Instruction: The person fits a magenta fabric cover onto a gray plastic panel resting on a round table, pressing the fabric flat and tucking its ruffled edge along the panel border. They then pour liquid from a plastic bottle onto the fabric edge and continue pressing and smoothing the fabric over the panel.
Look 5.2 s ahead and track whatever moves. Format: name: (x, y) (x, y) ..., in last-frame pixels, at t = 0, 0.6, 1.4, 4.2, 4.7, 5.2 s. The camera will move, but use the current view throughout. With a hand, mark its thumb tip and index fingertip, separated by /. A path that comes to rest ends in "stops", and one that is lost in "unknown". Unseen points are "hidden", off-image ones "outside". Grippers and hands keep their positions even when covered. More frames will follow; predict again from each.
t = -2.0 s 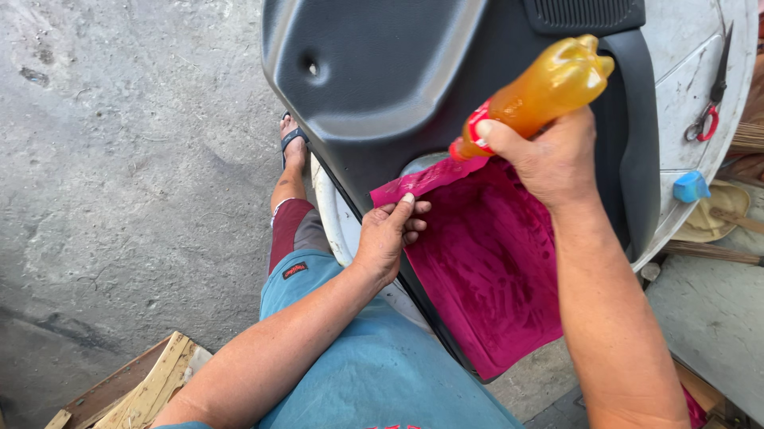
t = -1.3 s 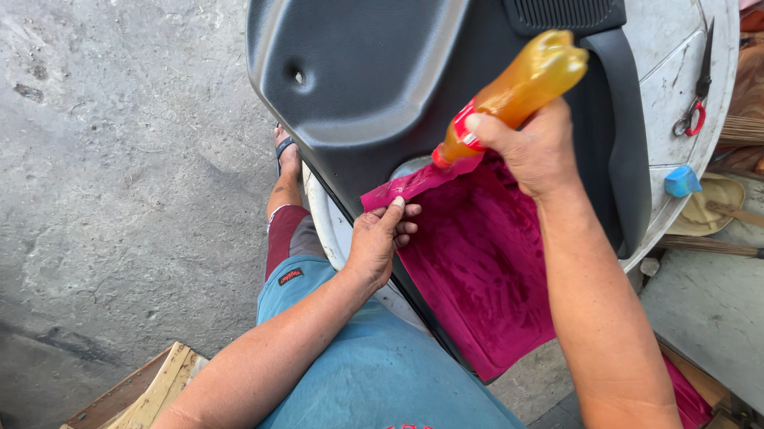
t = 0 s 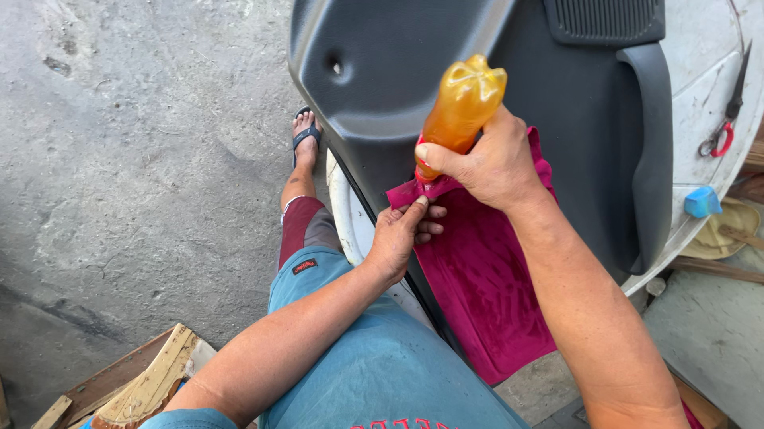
plastic soda bottle of amber liquid: (457, 116) (514, 100) (478, 107) (702, 149) (714, 154) outside
magenta fabric cover: (483, 268) (492, 267) (482, 271) (510, 241) stops
right hand: (419, 150)/(438, 123) (471, 122)/(487, 101) (437, 130)/(467, 99) (662, 134)/(669, 116) (679, 137)/(683, 116) (681, 156)/(719, 123)

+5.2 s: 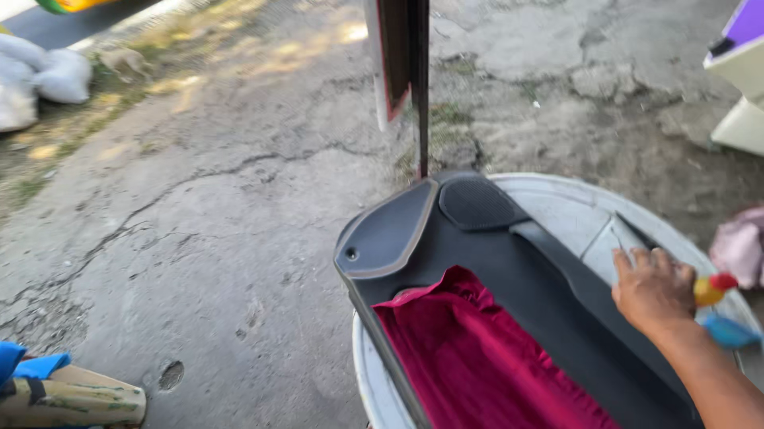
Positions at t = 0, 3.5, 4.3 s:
magenta fabric cover: (477, 363) (509, 402) outside
left hand: (374, 414)/(370, 418) (410, 417)/(409, 391) (413, 415)/(411, 393)

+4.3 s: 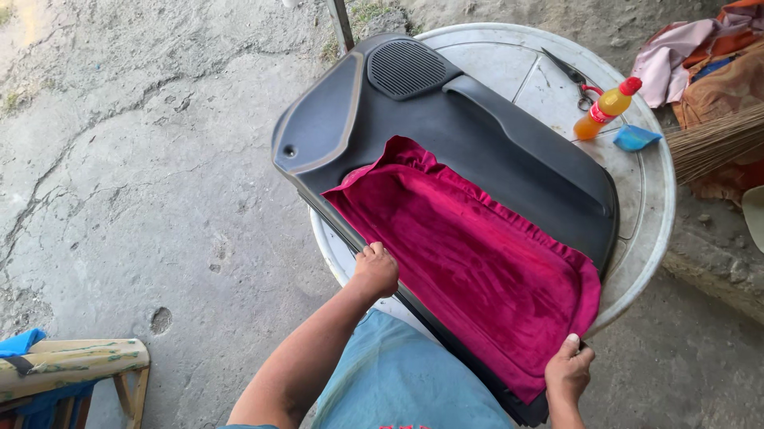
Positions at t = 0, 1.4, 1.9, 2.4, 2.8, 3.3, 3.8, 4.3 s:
magenta fabric cover: (472, 262) (465, 257) (458, 270) (452, 269) (453, 266) (453, 269) (451, 268) (458, 265)
left hand: (387, 277)/(381, 262) (416, 282)/(410, 250) (404, 249)/(390, 223) (407, 254)/(394, 226) (407, 254)/(394, 227) (407, 254)/(395, 227) (388, 219)/(381, 198) (380, 210)/(374, 207)
right hand: (573, 331)/(579, 341) (463, 324)/(473, 292) (419, 202)/(427, 191) (402, 189)/(411, 171) (393, 193)/(406, 168) (380, 197)/(397, 172) (388, 191)/(393, 179) (400, 198)/(397, 180)

